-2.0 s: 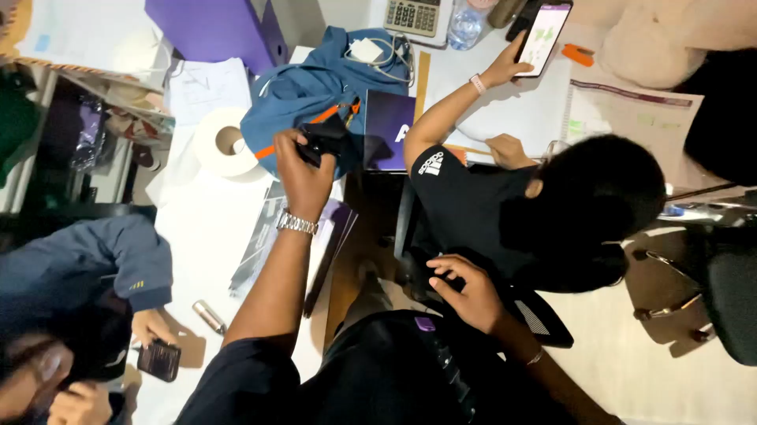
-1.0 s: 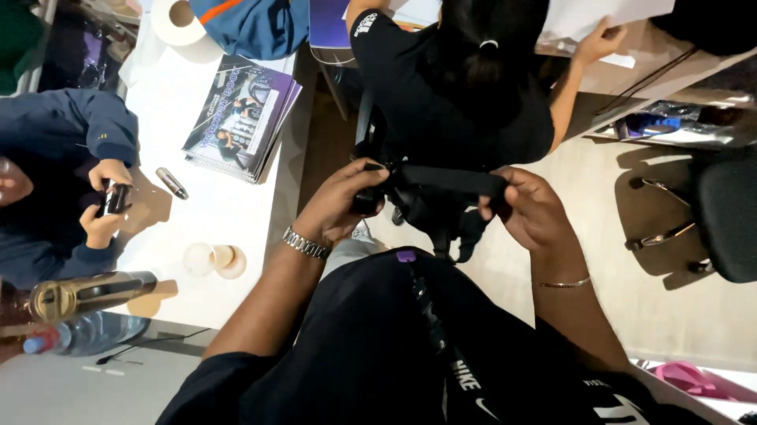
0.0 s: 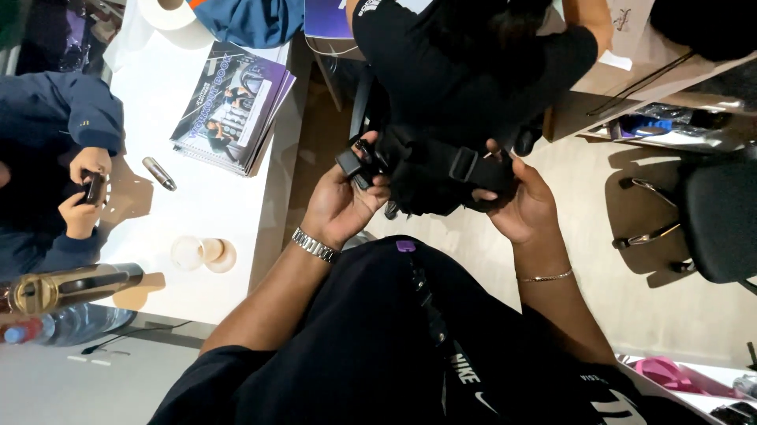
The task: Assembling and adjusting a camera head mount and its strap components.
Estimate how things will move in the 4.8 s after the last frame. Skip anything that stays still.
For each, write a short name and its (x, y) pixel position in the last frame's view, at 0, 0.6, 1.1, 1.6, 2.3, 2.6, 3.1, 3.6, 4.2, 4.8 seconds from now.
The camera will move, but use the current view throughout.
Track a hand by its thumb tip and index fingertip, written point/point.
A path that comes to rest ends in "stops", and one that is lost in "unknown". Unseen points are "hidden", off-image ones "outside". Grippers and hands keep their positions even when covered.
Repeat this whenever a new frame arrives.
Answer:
black head strap with phone mount: (428, 168) (444, 164) (448, 175) (476, 143) (625, 162) (690, 165) (718, 129) (708, 59) (726, 81) outside
left hand: (354, 153)/(376, 138) (378, 153)/(398, 139) (406, 143)/(421, 148) (401, 97)/(425, 90) (563, 124)/(572, 113) (640, 111)/(646, 111) (680, 73)/(687, 81) (669, 17)/(674, 23) (694, 52)/(699, 53) outside/(752, 104)
right hand: (521, 160)/(495, 145) (525, 156)/(499, 149) (483, 181)/(471, 174) (548, 170)/(533, 150) (705, 218)/(717, 193) outside outside outside outside outside/(749, 122)

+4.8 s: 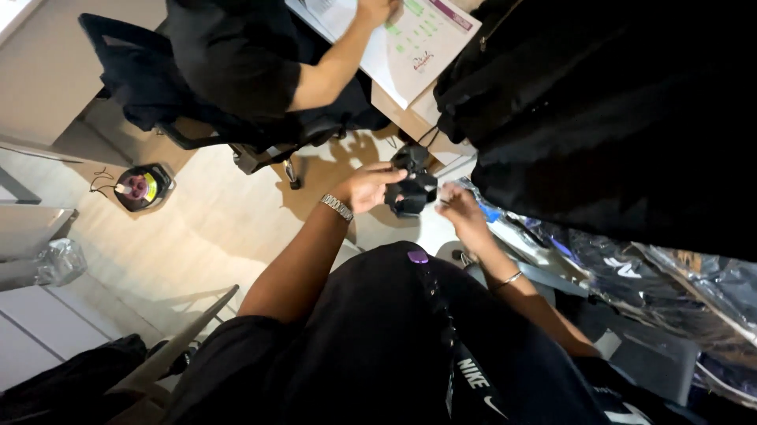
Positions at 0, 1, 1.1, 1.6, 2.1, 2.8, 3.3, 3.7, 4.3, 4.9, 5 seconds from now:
black head strap with phone mount: (412, 185) (421, 202) (419, 199) (411, 194) (411, 195) (411, 198) (407, 197) stops
left hand: (402, 172)/(411, 173) (421, 195)/(425, 194) (419, 194)/(421, 190) (405, 195)/(405, 187) (406, 195)/(408, 196) (403, 193)/(407, 193) (401, 193)/(404, 194) (399, 189)/(402, 191) (394, 188)/(397, 191) (397, 189)/(400, 194) (399, 190)/(402, 195)
right hand: (434, 214)/(436, 203) (431, 176)/(444, 173) (429, 172)/(442, 170) (420, 160)/(428, 167) (414, 170)/(427, 171) (412, 182)/(426, 176) (411, 179)/(424, 175) (412, 182)/(418, 157) (422, 189)/(425, 167) (421, 185)/(424, 167) (418, 184)/(420, 166)

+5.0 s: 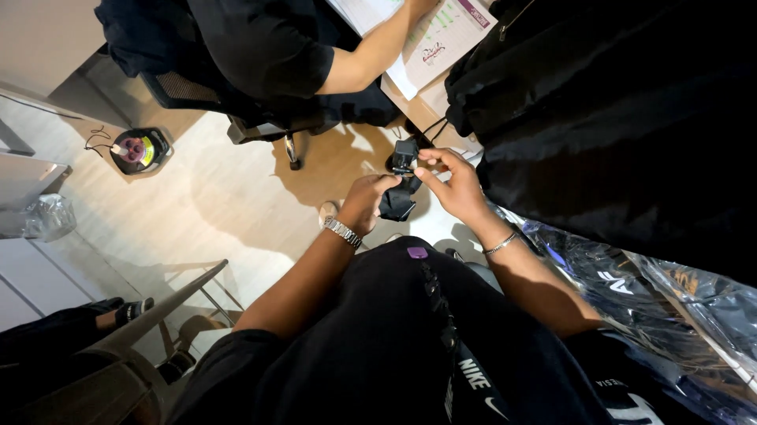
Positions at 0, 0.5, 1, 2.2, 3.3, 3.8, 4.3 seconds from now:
black head strap with phone mount: (401, 182) (407, 179) (390, 182) (334, 275) (347, 268) (371, 177) (375, 239)
left hand: (398, 177)/(400, 182) (404, 178)/(404, 180) (383, 183)/(389, 181) (325, 280)/(330, 258) (342, 266)/(348, 246) (361, 185)/(369, 147) (375, 242)/(371, 215)
right hand: (417, 172)/(421, 154) (418, 147)/(424, 164) (415, 155)/(414, 147) (342, 261)/(347, 264) (384, 274)/(384, 263) (404, 301)/(407, 298) (390, 244)/(390, 219)

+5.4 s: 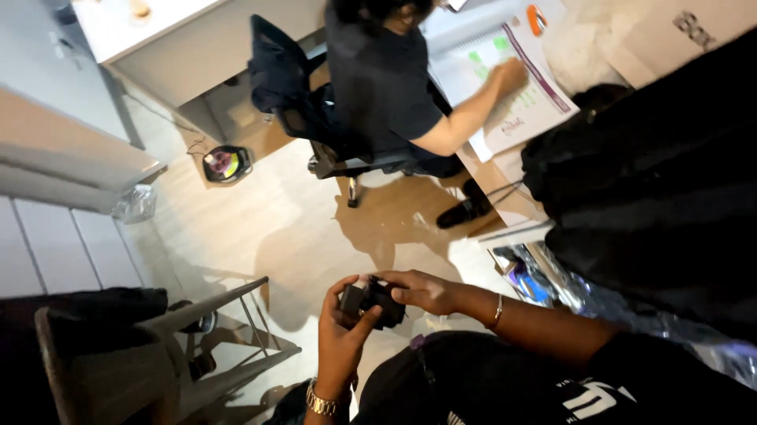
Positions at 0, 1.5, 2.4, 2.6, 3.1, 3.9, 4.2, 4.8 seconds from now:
black head strap with phone mount: (374, 302) (468, 311) (417, 280) (404, 286) (405, 274) (406, 280) (378, 272) (356, 262)
left hand: (378, 309)/(357, 277) (447, 278)/(454, 287) (408, 289)/(419, 288) (398, 294)/(401, 296) (404, 276)/(412, 280) (404, 282)/(408, 272) (365, 257)/(361, 241) (341, 233)/(333, 221)
right hand: (391, 296)/(367, 280) (498, 362)/(484, 286) (460, 164)/(470, 126) (463, 156)/(466, 120) (434, 199)/(443, 173) (424, 291)/(429, 256) (398, 301)/(408, 291) (377, 323)/(380, 314)

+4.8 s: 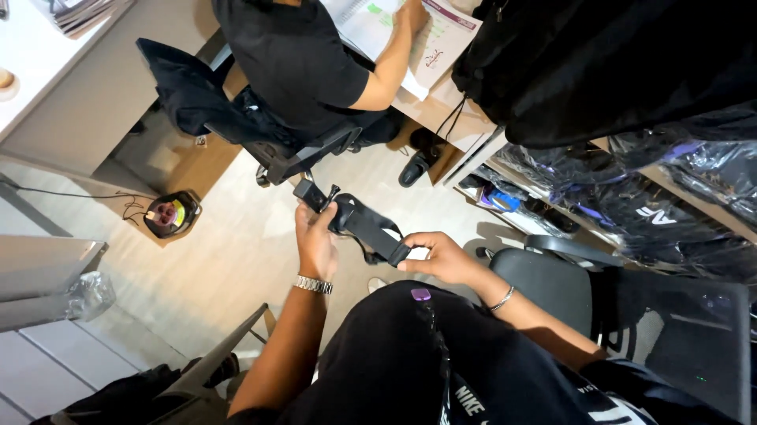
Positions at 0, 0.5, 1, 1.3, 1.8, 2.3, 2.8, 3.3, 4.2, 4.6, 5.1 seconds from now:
black head strap with phone mount: (358, 224) (360, 209) (365, 210) (373, 197) (386, 185) (387, 182) (388, 201) (360, 184) (343, 199) (341, 220) (368, 215)
left hand: (332, 205)/(320, 199) (326, 180)/(318, 180) (327, 181)/(323, 180) (335, 161)/(334, 159) (359, 155)/(360, 142) (347, 153)/(340, 136) (325, 183)/(325, 173) (297, 174)/(296, 169) (279, 187)/(273, 159) (290, 224)/(283, 191) (333, 228)/(321, 191)
right hand: (401, 268)/(400, 259) (410, 237)/(411, 232) (416, 242)/(406, 229) (422, 229)/(416, 209) (423, 242)/(413, 217) (490, 205)/(449, 200) (496, 190)/(469, 162) (478, 175)/(446, 138) (434, 230)/(417, 173) (443, 216)/(423, 160) (449, 172)/(434, 136)

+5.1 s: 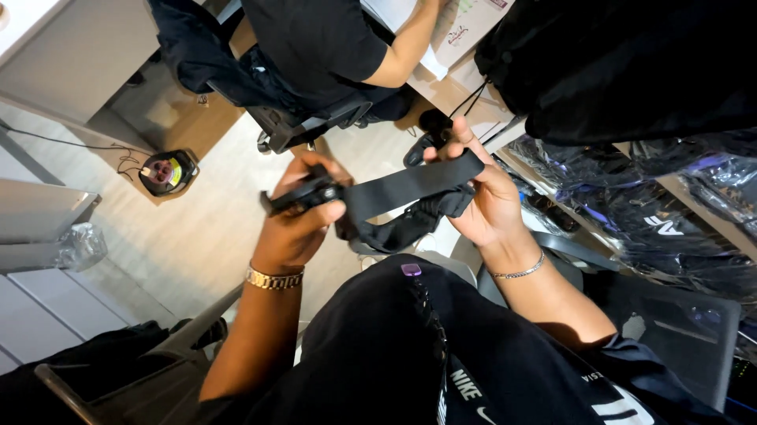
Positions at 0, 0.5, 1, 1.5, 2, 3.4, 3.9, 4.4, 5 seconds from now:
black head strap with phone mount: (378, 201) (433, 163) (443, 142) (463, 120) (468, 107) (345, 126) (343, 121) (327, 111) (353, 161)
left hand: (341, 212)/(331, 170) (398, 159)/(393, 149) (378, 101)/(397, 98) (379, 95)/(388, 96) (392, 89)/(412, 96) (285, 59)/(338, 81) (274, 50)/(306, 77) (248, 43)/(285, 64) (336, 183)/(340, 135)
right hand: (469, 164)/(458, 123) (502, 112)/(469, 105) (524, 135)/(493, 129) (565, 117)/(554, 86) (567, 89)/(558, 67) (387, 179)/(405, 84) (430, 145)/(434, 101) (424, 163)/(426, 130) (397, 147)/(391, 137)

